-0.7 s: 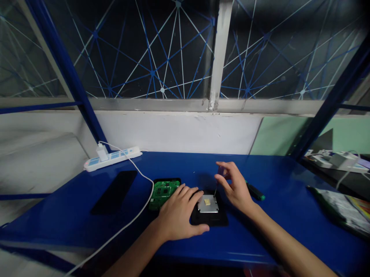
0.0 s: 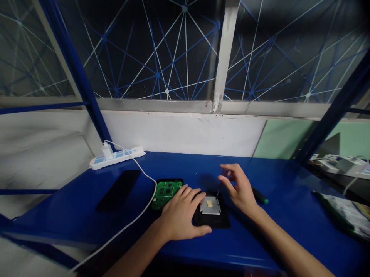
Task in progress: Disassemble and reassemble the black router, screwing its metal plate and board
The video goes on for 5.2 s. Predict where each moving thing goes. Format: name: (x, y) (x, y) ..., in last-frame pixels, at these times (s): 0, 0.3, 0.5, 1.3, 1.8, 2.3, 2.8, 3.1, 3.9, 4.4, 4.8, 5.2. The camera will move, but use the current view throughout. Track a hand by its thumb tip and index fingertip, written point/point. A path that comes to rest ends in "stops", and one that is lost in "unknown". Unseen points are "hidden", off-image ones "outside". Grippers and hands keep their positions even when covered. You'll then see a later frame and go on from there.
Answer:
right hand: (220, 176)/(220, 167) (224, 174)/(221, 163) (221, 176)/(219, 165) (223, 174)/(223, 167) (221, 175)/(220, 165) (221, 176)/(220, 165) (224, 175)/(221, 163) (221, 176)/(220, 166) (220, 177)/(220, 168) (228, 174)/(220, 166) (226, 173)/(222, 167) (222, 174)/(220, 167)

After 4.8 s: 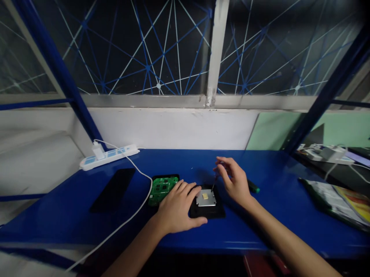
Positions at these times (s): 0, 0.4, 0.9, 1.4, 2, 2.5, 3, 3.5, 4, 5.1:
left hand: (208, 223)/(203, 189) (206, 221)/(203, 189) (205, 220)/(202, 189) (205, 218)/(203, 188) (205, 221)/(202, 189) (206, 222)/(203, 189) (207, 222)/(202, 189) (211, 230)/(205, 190) (215, 197)/(207, 182) (203, 225)/(198, 191)
right hand: (221, 167)/(217, 161) (217, 168)/(216, 161) (220, 166)/(218, 158) (218, 168)/(216, 159) (222, 167)/(217, 160) (225, 166)/(218, 158) (222, 166)/(218, 157) (218, 166)/(220, 162) (219, 166)/(221, 162) (217, 173)/(215, 167)

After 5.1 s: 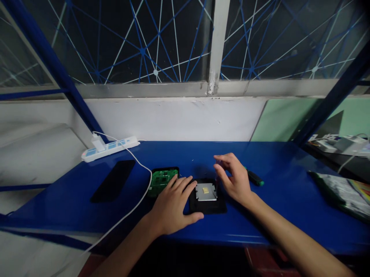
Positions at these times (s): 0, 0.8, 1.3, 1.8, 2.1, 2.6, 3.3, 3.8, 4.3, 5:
small screwdriver with translucent purple handle: (218, 173) (216, 179) (217, 181) (217, 181) (216, 180) (216, 179) (216, 181) stops
right hand: (216, 166)/(214, 159) (216, 169)/(213, 166) (219, 169)/(211, 165) (216, 168)/(214, 165) (221, 162)/(212, 164) (218, 164)/(210, 162) (220, 163)/(214, 167) (218, 169)/(216, 168) stops

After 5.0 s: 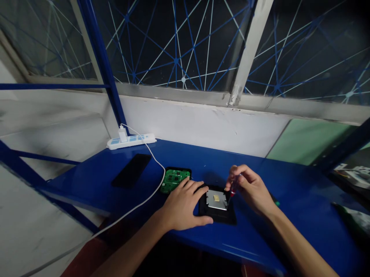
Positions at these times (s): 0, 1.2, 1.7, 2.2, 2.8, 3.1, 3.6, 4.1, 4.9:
small screwdriver with translucent purple handle: (233, 191) (233, 190) (231, 188) (231, 188) (233, 190) (231, 189) (231, 187) (231, 174) (233, 173)
left hand: (213, 223)/(210, 189) (214, 223)/(210, 189) (213, 223)/(209, 188) (214, 223)/(210, 189) (214, 223)/(210, 189) (214, 224)/(209, 189) (214, 223)/(209, 188) (214, 227)/(210, 190) (221, 203)/(215, 185)
right hand: (239, 176)/(235, 176) (239, 175)/(236, 175) (236, 173)/(230, 171) (237, 171)/(230, 169) (237, 176)/(234, 174) (238, 169)/(229, 169) (234, 172)/(229, 166) (243, 163)/(244, 159) (246, 161)/(246, 160)

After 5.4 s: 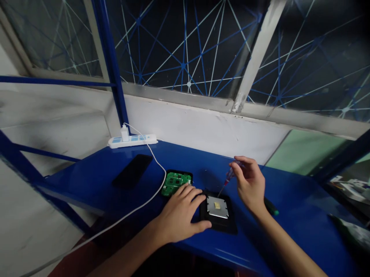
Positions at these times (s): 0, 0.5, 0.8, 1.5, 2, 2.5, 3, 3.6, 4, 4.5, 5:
small screwdriver with translucent purple handle: (228, 179) (216, 189) (216, 188) (216, 189) (214, 190) stops
right hand: (232, 165)/(234, 160) (218, 178)/(221, 173) (219, 178)/(222, 172) (218, 179)/(220, 173) (219, 179)/(221, 173) (220, 179)/(218, 172) (219, 180)/(217, 176) (215, 182)/(215, 175) (215, 180)/(213, 173) (214, 181)/(215, 178) (213, 183)/(213, 177)

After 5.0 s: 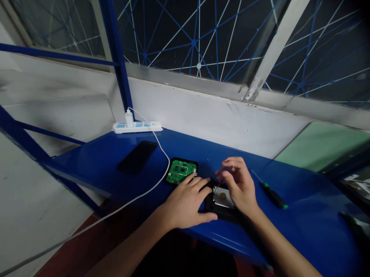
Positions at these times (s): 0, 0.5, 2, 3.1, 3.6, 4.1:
right hand: (222, 172)/(222, 166) (232, 166)/(224, 158) (225, 169)/(222, 163) (229, 172)/(224, 165) (233, 172)/(226, 167) (232, 171)/(227, 160)

